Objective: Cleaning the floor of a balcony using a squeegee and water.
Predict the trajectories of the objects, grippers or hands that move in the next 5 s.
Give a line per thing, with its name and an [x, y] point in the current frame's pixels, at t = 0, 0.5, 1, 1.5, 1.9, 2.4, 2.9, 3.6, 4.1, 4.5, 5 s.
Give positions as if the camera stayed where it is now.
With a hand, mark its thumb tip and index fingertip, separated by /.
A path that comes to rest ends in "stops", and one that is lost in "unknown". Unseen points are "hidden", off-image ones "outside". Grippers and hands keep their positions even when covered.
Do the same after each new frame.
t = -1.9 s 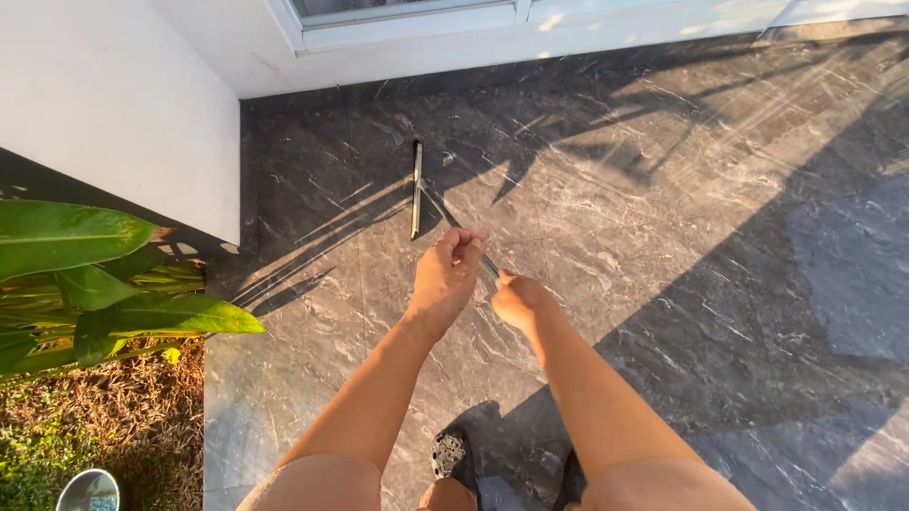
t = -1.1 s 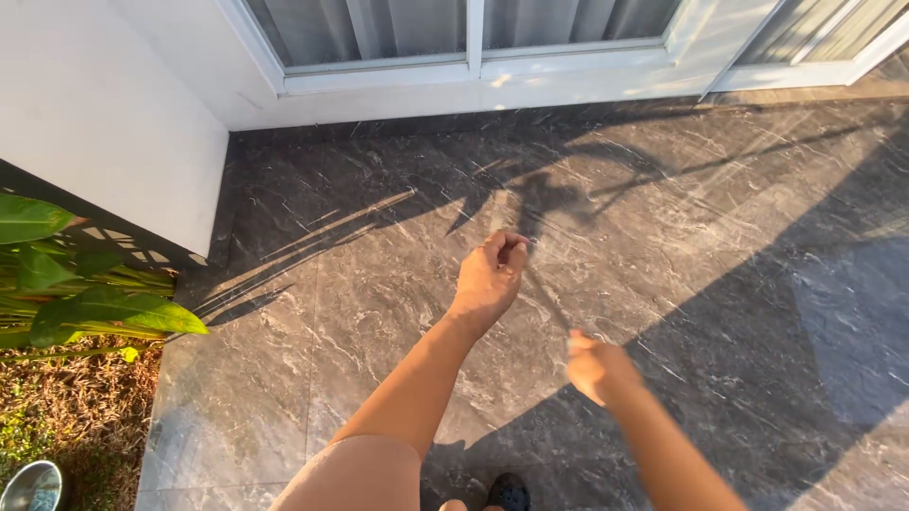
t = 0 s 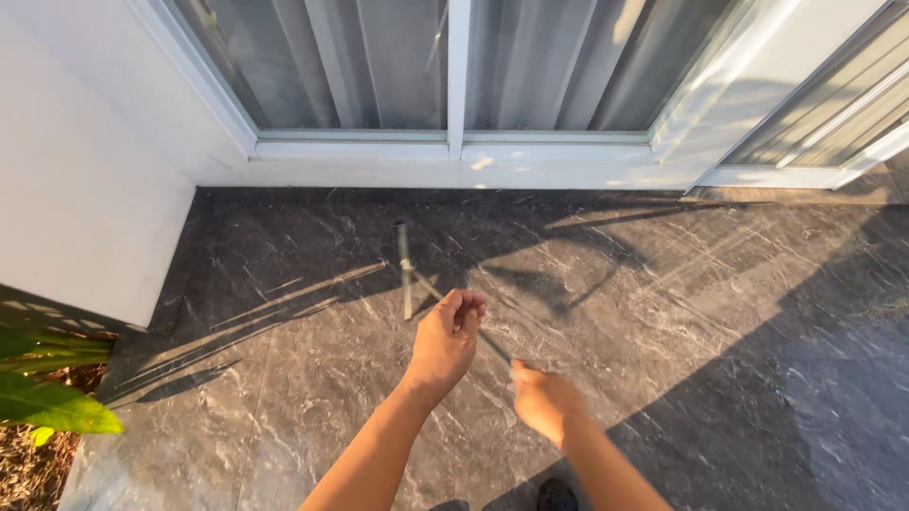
long-handled metal floor squeegee: [433, 291] [553, 251] [748, 290] [489, 287] [599, 254] [808, 275] [617, 296] [832, 352] [739, 355] [756, 401] [888, 378]
left hand: [473, 313]/[481, 303] [565, 265]/[568, 257] [667, 278]/[669, 269] [628, 288]/[631, 280] [624, 281]/[624, 275] [785, 248]/[783, 242] [750, 297]/[747, 288] [813, 368]/[806, 358] [899, 385]/[887, 375] [842, 414]/[827, 405] [884, 373]/[869, 362]
right hand: [521, 382]/[512, 364] [649, 321]/[642, 311] [836, 371]/[836, 362] [557, 347]/[554, 337] [692, 316]/[687, 313] outside/[895, 361] [713, 383]/[698, 372] outside [863, 445]/[837, 437] outside outside

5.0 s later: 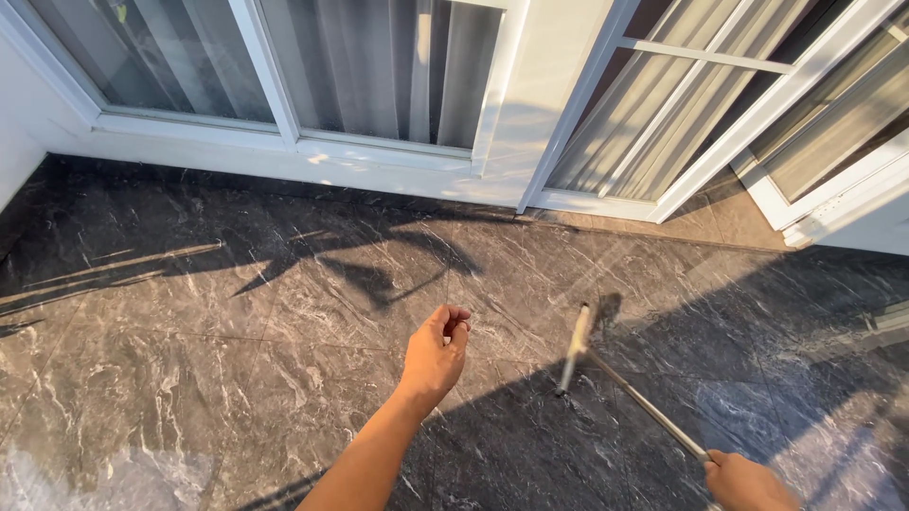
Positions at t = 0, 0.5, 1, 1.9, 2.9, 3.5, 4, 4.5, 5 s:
long-handled metal floor squeegee: [614, 378] [491, 268] [663, 279] [585, 273] [801, 291] [662, 311] [877, 356] [791, 355] [793, 403]
left hand: [463, 326]/[466, 320] [540, 286]/[539, 282] [649, 270]/[646, 265] [635, 280]/[634, 277] [810, 278]/[807, 273] [777, 325]/[768, 322] outside/[901, 332] outside [859, 393]/[844, 386]
right hand: [712, 466]/[714, 454] [558, 325]/[551, 324] [754, 341]/[746, 334] [664, 323]/[657, 324] outside/[901, 356] [783, 374]/[765, 365] outside [897, 425]/[872, 414] outside

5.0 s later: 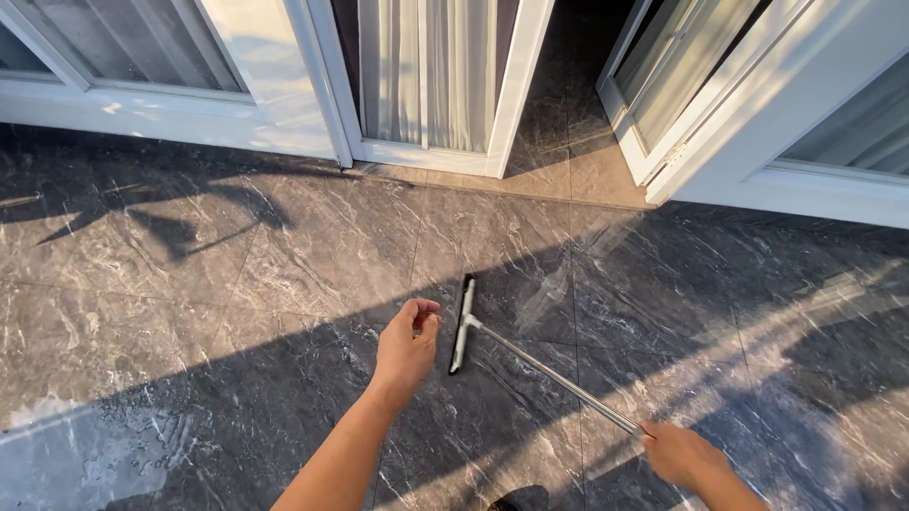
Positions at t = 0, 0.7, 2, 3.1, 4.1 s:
long-handled metal floor squeegee: [511, 348] [434, 308] [634, 214] outside outside
left hand: [433, 317]/[435, 311] [511, 303]/[512, 296] [718, 206]/[714, 205] outside/[902, 230] outside
right hand: [647, 439]/[645, 425] [517, 363]/[525, 382] [694, 261]/[684, 263] outside outside

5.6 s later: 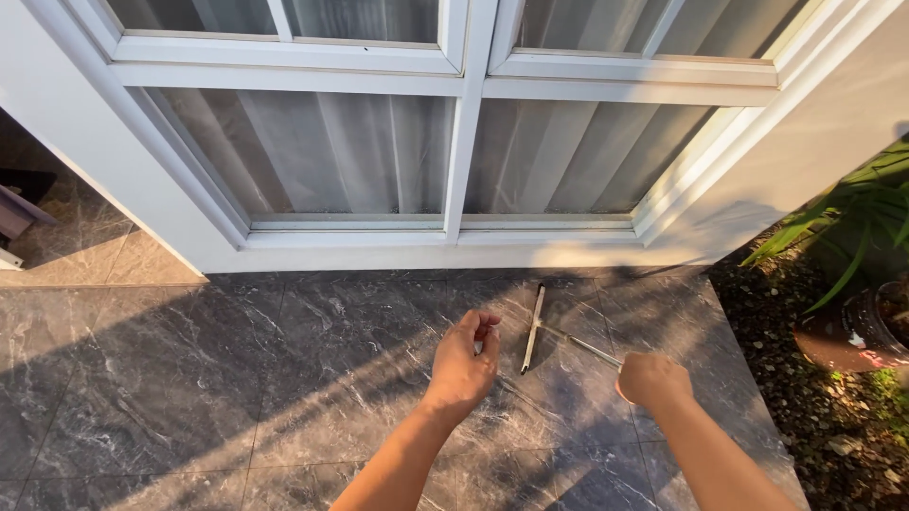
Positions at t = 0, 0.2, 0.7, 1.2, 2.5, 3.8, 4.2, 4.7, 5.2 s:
long-handled metal floor squeegee: [561, 335] [473, 307] [579, 332] [734, 338] [822, 330] [885, 424] [739, 382] [590, 441] [800, 420]
left hand: [492, 330]/[493, 323] [514, 338]/[515, 330] [607, 349]/[601, 341] [734, 343]/[726, 333] [881, 330]/[870, 323] [888, 436]/[881, 428] [825, 429]/[819, 420] [720, 414]/[716, 403] [840, 438]/[831, 428]
right hand: [632, 378]/[634, 375] [577, 409]/[572, 399] [680, 386]/[669, 374] [849, 399]/[844, 393] outside outside [778, 488]/[763, 468] outside outside

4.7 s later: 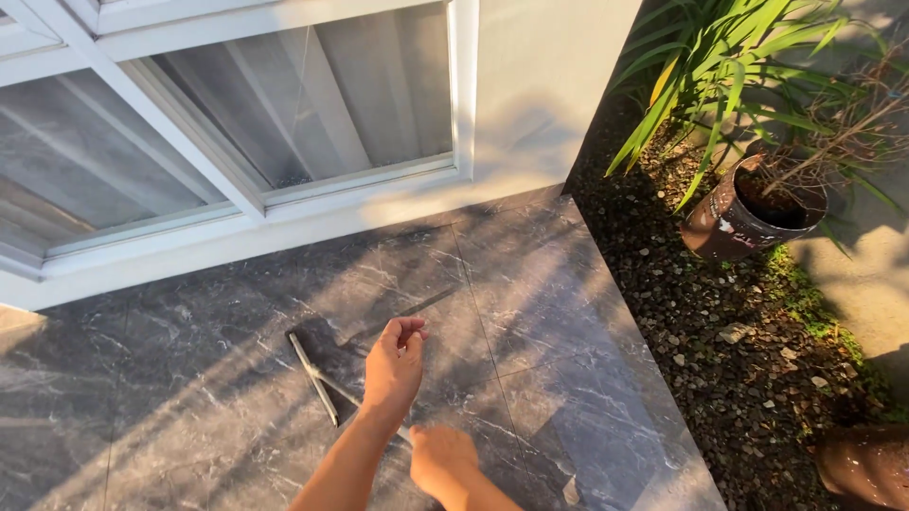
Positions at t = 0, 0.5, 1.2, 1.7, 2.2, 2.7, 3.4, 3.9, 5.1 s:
long-handled metal floor squeegee: [338, 387] [580, 318] [609, 327] [303, 468] [617, 387] [688, 349] [490, 326] [756, 354] [591, 487]
left hand: [416, 333]/[421, 322] [544, 330]/[545, 322] [436, 405]/[438, 389] [342, 491]/[345, 474] [550, 429]/[546, 414] [617, 422]/[609, 405] [514, 429]/[509, 417] [626, 395]/[620, 380] outside/[549, 503]
right hand: [422, 457]/[418, 446] [696, 405]/[687, 383] [698, 418]/[691, 410] [402, 504]/[408, 496] [776, 484]/[762, 456] [813, 439]/[803, 438] [583, 389]/[579, 384] [857, 424]/[849, 414] outside

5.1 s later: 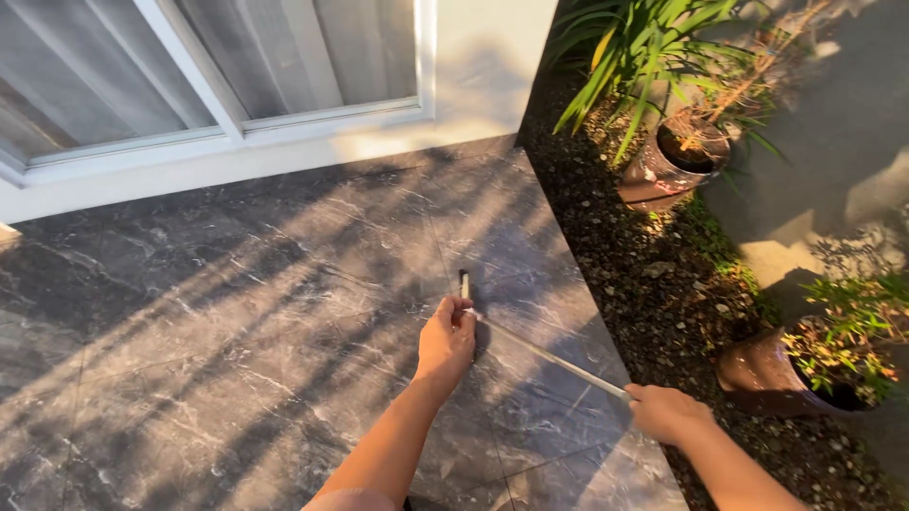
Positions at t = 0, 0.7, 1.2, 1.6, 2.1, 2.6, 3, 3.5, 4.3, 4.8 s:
long-handled metal floor squeegee: [510, 335] [533, 340] [239, 437] [482, 452] [673, 435] [357, 401] [293, 424] [653, 408] [258, 509] outside
left hand: [467, 315]/[467, 307] [477, 341]/[478, 330] [310, 412]/[313, 398] [391, 430]/[391, 415] [518, 453]/[517, 435] [358, 468]/[362, 448] [280, 499]/[286, 482] [479, 449]/[477, 430] outside outside
right hand: [634, 406]/[628, 389] [630, 448]/[627, 426] [333, 474]/[339, 464] outside outside/[789, 509] [480, 504]/[479, 501] [389, 491]/[393, 491] outside/[753, 481] outside outside

